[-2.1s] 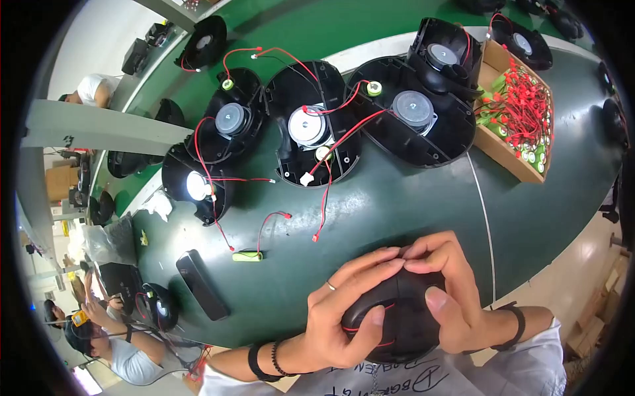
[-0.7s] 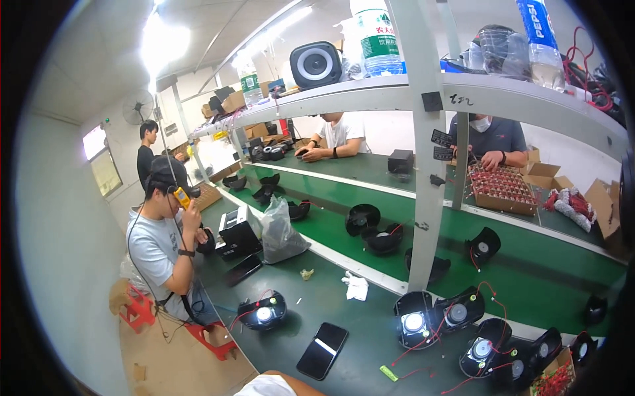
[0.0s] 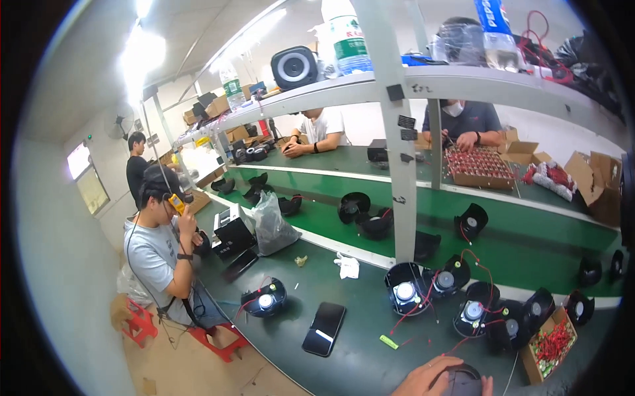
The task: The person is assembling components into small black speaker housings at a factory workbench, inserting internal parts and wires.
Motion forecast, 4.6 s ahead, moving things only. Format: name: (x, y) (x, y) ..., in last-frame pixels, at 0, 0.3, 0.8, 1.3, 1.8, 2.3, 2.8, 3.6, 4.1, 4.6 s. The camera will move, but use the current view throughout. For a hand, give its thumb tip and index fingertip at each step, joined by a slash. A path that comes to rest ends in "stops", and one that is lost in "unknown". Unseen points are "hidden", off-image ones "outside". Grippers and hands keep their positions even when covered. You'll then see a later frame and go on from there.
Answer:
round black assembled speaker housing: (460, 383) (449, 394) outside (463, 391) (463, 392) (464, 392) (462, 390) outside outside outside
left hand: (451, 374)/(459, 362) (428, 371)/(442, 370) (443, 375)/(460, 372) (444, 373)/(458, 370) (441, 371)/(454, 369) (442, 367)/(456, 367) (430, 353)/(451, 357) (416, 359)/(448, 364) outside/(453, 368) outside/(462, 385)

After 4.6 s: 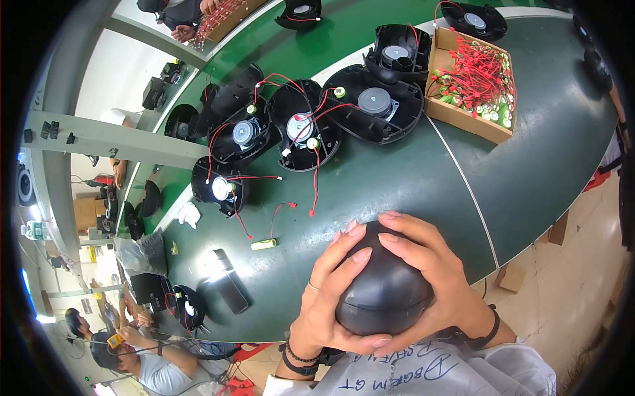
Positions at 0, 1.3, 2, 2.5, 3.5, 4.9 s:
round black assembled speaker housing: (383, 281) (382, 275) (211, 313) (278, 24) (293, 4) (293, 4)
black half shell with speaker: (182, 121) (182, 121) (182, 121) (182, 121) (182, 121) (345, 280)
black half shell with speaker: (211, 99) (211, 99) (211, 99) (211, 99) (211, 99) (462, 252)
black plastic half shell: (234, 94) (234, 94) (234, 94) (282, 77) (279, 120) (286, 113)
left hand: (395, 335)/(366, 251) (326, 292)/(361, 221) (253, 303)/(271, 176) (282, 99)/(283, 93) (286, 205)/(270, 178) (316, 312)/(310, 265)
right hand: (374, 344)/(383, 240) (411, 317)/(423, 213) (367, 307)/(344, 112) (290, 51)/outside (295, 124)/(282, 107) (469, 300)/(471, 286)

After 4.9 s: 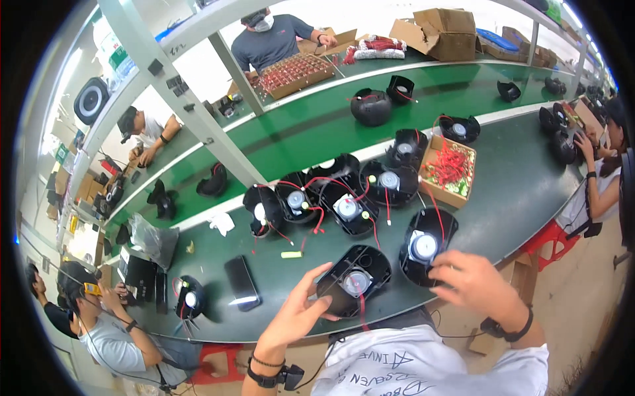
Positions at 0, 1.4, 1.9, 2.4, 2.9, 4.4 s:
black half shell with speaker: (354, 281) (345, 298) (345, 294) (349, 293) (332, 289) (306, 251)
black half shell with speaker: (428, 246) (435, 257) (435, 257) (435, 257) (435, 257) (444, 277)
green battery with red wire: (291, 254) (353, 270) (356, 306) (336, 305) (321, 304) (290, 265)
left hand: (330, 301)/(332, 268) (336, 313)/(304, 274) (358, 310)/(309, 280) (359, 313)/(321, 277) (341, 307)/(303, 277) (446, 320)/(412, 255)
right hand: (437, 294)/(436, 278) (351, 281)/(343, 260) (352, 303)/(350, 286) (341, 309)/(336, 304) (336, 333)/(323, 303) (432, 166)/(432, 161)

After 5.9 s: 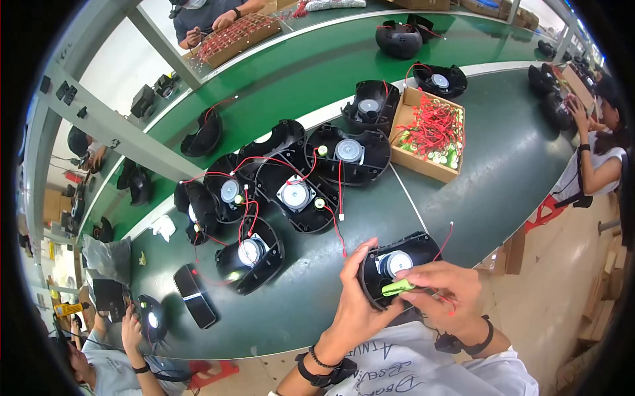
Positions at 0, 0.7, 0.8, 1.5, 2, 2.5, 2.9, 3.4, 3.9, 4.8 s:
black half shell with speaker: (399, 267) (389, 234) (396, 212) (395, 204) stops
black half shell with speaker: (421, 27) (421, 27) (421, 27) (451, 40) (464, 139) (352, 284) (394, 276) (383, 277) stops
black half shell with speaker: (370, 106) (370, 106) (370, 106) (370, 106) (370, 106) (339, 115) (359, 88) (361, 112) (361, 111) (368, 139)
green battery with red wire: (398, 287) (377, 251) (390, 235) (382, 225) (376, 218) stops
left hand: (401, 295)/(363, 246) (401, 251)/(349, 214) (402, 240)/(345, 208) (402, 270)/(363, 251) (361, 329)/(351, 309) (356, 121)/(340, 80) (354, 103)/(345, 68) (355, 127)/(343, 94) (357, 126)/(339, 87) (370, 183)/(308, 78)
right hand: (403, 294)/(407, 275) (443, 252)/(446, 191) (472, 148)/(473, 101) (459, 47)/(454, 33) (514, 208)/(515, 203) (403, 309)/(397, 305) (435, 289)/(433, 271) (446, 101)/(438, 94) (434, 103)/(430, 98) (410, 161)/(419, 122)

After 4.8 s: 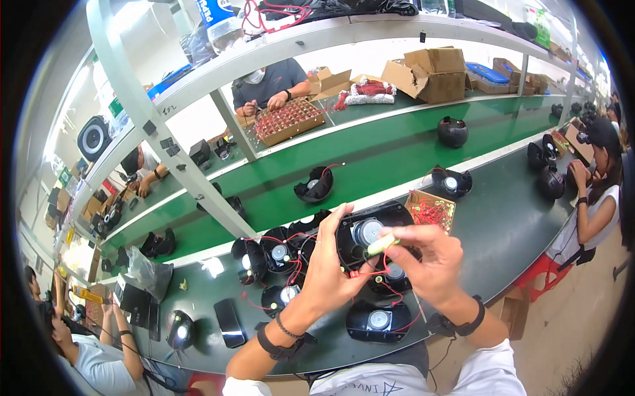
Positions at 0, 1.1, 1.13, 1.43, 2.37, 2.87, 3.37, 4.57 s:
black half shell with speaker: (372, 236) (378, 166) (369, 166) (413, 159) stops
black half shell with speaker: (315, 185) (315, 185) (315, 185) (315, 185) (315, 185) (315, 185) (315, 185) (368, 170)
left hand: (373, 258)/(345, 202) (383, 173)/(351, 156) (381, 177)/(348, 160) (377, 259)/(367, 213) outside outside/(392, 385) (164, 355)/(161, 355) (339, 274)/(335, 254)
right hand: (389, 249)/(395, 230) (462, 342)/(461, 339) (446, 350)/(445, 343) (411, 385)/(421, 371) (426, 367)/(425, 355) (419, 381)/(414, 366) outside/(329, 391) (376, 183)/(378, 174)

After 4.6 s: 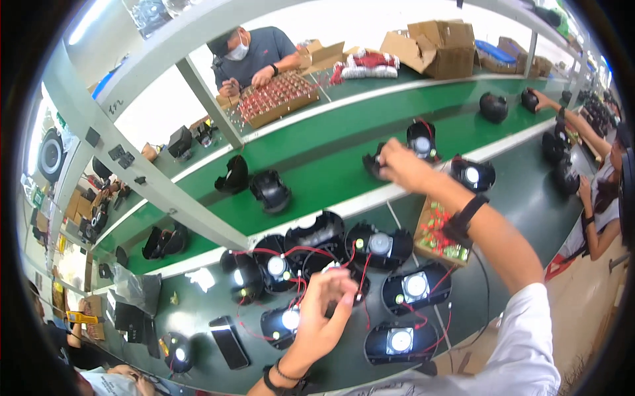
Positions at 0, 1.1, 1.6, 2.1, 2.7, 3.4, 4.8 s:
black half shell with speaker: (379, 163) (316, 353) (324, 359) (324, 352) (339, 358) (344, 359) (331, 346)
green battery with red wire: hidden hidden hidden (444, 162) (369, 373) (372, 375) (371, 339)
left hand: (350, 297)/(344, 274) (281, 387)/(312, 317) (281, 348)/(326, 316) (289, 350)/(336, 313) (307, 327)/(357, 313) (317, 329)/(365, 317) (293, 344)/(324, 296)
right hand: (383, 174)/(385, 162) (403, 327)/(399, 308) (436, 195)/(434, 186) (444, 159)/(452, 156) (370, 380)/(371, 366) (376, 379)/(375, 376) (385, 354)/(381, 310)

